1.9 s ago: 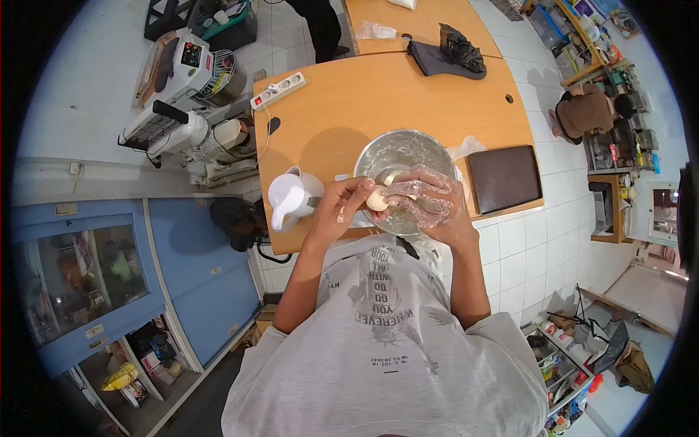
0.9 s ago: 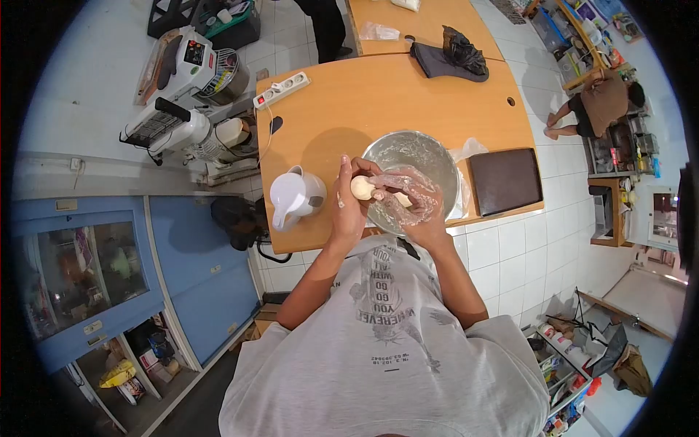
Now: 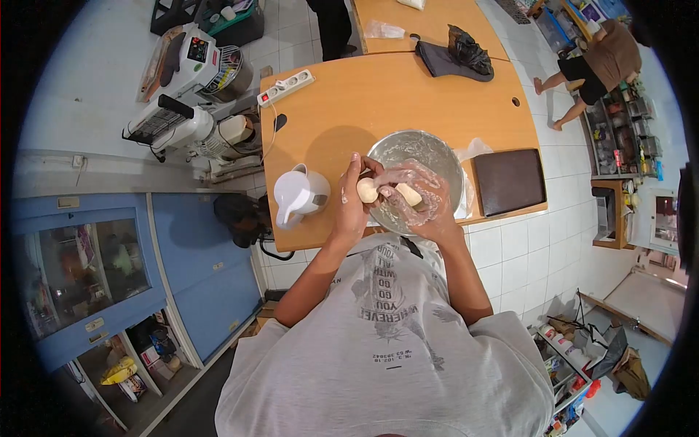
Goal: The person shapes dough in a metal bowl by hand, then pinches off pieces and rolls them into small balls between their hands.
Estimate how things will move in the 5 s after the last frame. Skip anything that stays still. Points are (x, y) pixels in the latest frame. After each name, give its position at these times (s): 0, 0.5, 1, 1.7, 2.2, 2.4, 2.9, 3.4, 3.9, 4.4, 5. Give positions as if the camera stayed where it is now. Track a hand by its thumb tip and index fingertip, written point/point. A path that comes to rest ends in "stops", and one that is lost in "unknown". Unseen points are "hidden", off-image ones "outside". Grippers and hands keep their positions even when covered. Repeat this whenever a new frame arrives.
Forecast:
left hand: (352, 152)/(377, 169) (346, 152)/(375, 166) (355, 145)/(385, 131) (385, 170)/(395, 138) (376, 150)/(398, 128) (398, 167)/(422, 150) (402, 151)/(419, 128) (432, 174)/(439, 162) (435, 168)/(443, 149) (455, 175)/(462, 152) (445, 179)/(456, 147)
right hand: (387, 191)/(384, 179) (393, 174)/(389, 160) (404, 157)/(382, 128) (394, 171)/(384, 122) (380, 190)/(371, 153) (419, 161)/(413, 131) (410, 192)/(398, 164) (437, 170)/(433, 143) (431, 205)/(419, 178) (469, 170)/(455, 146) (448, 180)/(436, 154)

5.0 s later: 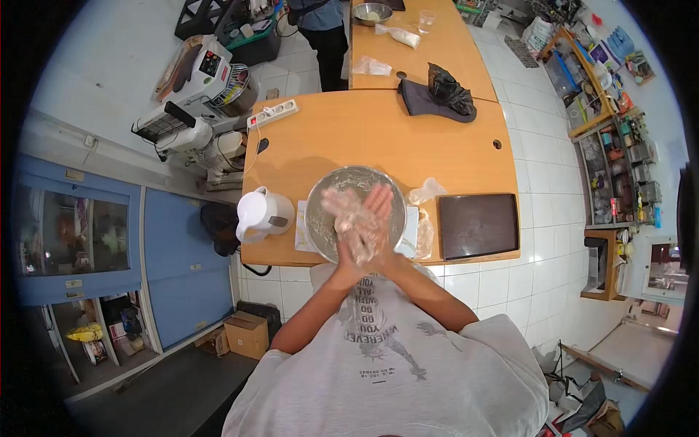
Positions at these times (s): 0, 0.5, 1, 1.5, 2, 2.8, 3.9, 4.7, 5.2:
left hand: (348, 211)/(373, 183) (343, 200)/(356, 188) (339, 210)/(362, 188) (333, 200)/(354, 188) (320, 192)/(346, 171) (325, 200)/(350, 178) (325, 194)/(345, 167) (339, 206)/(363, 189) (329, 201)/(347, 185)
right hand: (350, 213)/(342, 187) (345, 212)/(334, 192) (342, 220)/(328, 200) (346, 209)/(337, 188) (332, 226)/(319, 204) (330, 225)/(315, 203) (335, 221)/(326, 195) (338, 217)/(324, 196) (339, 212)/(330, 191)

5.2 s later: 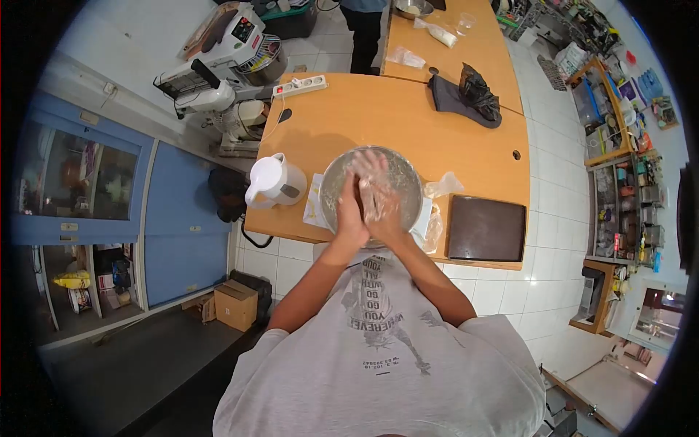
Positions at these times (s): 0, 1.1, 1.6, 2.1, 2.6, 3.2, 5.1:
left hand: (351, 173)/(370, 162) (357, 179)/(380, 166) (349, 181)/(380, 162) (349, 175)/(374, 159) (346, 184)/(372, 169) (347, 173)/(371, 161) (349, 192)/(372, 166)
right hand: (360, 185)/(355, 162) (348, 197)/(337, 170) (349, 202)/(339, 179) (352, 186)/(343, 163) (334, 218)/(320, 190) (353, 190)/(347, 162) (342, 205)/(328, 179)

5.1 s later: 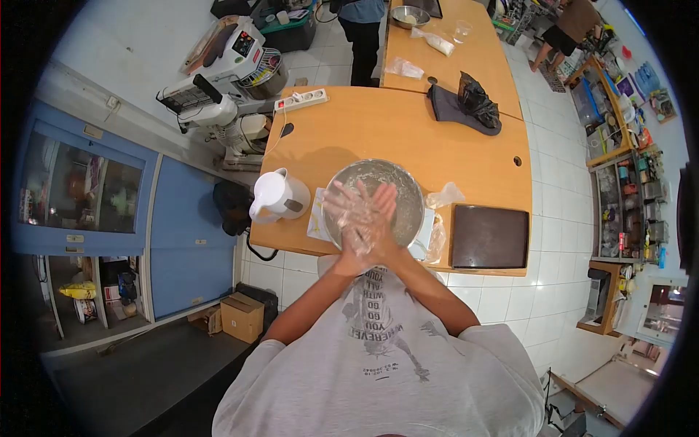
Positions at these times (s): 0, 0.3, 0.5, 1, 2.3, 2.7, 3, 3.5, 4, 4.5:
left hand: (350, 207)/(372, 181) (340, 205)/(360, 178) (346, 181)/(371, 169) (331, 173)/(368, 157) (345, 179)/(381, 168) (350, 176)/(382, 165) (345, 175)/(383, 164) (340, 175)/(378, 164) stops
right hand: (344, 220)/(330, 195) (355, 210)/(353, 182) (393, 170)/(379, 154) (361, 220)/(362, 192) (366, 225)/(363, 206) (372, 221)/(371, 198) (370, 229)/(367, 205) (370, 228)/(363, 204) (367, 224)/(364, 204) (369, 215)/(370, 188)

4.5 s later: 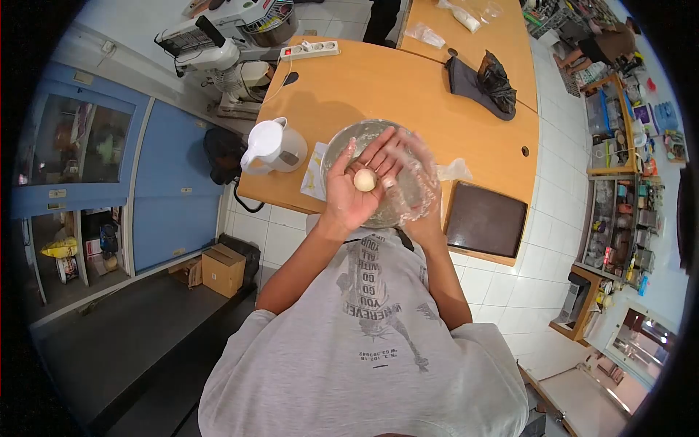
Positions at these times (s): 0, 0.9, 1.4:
right hand: (380, 181)/(386, 151) (344, 154)/(361, 101) (376, 135)/(378, 102)

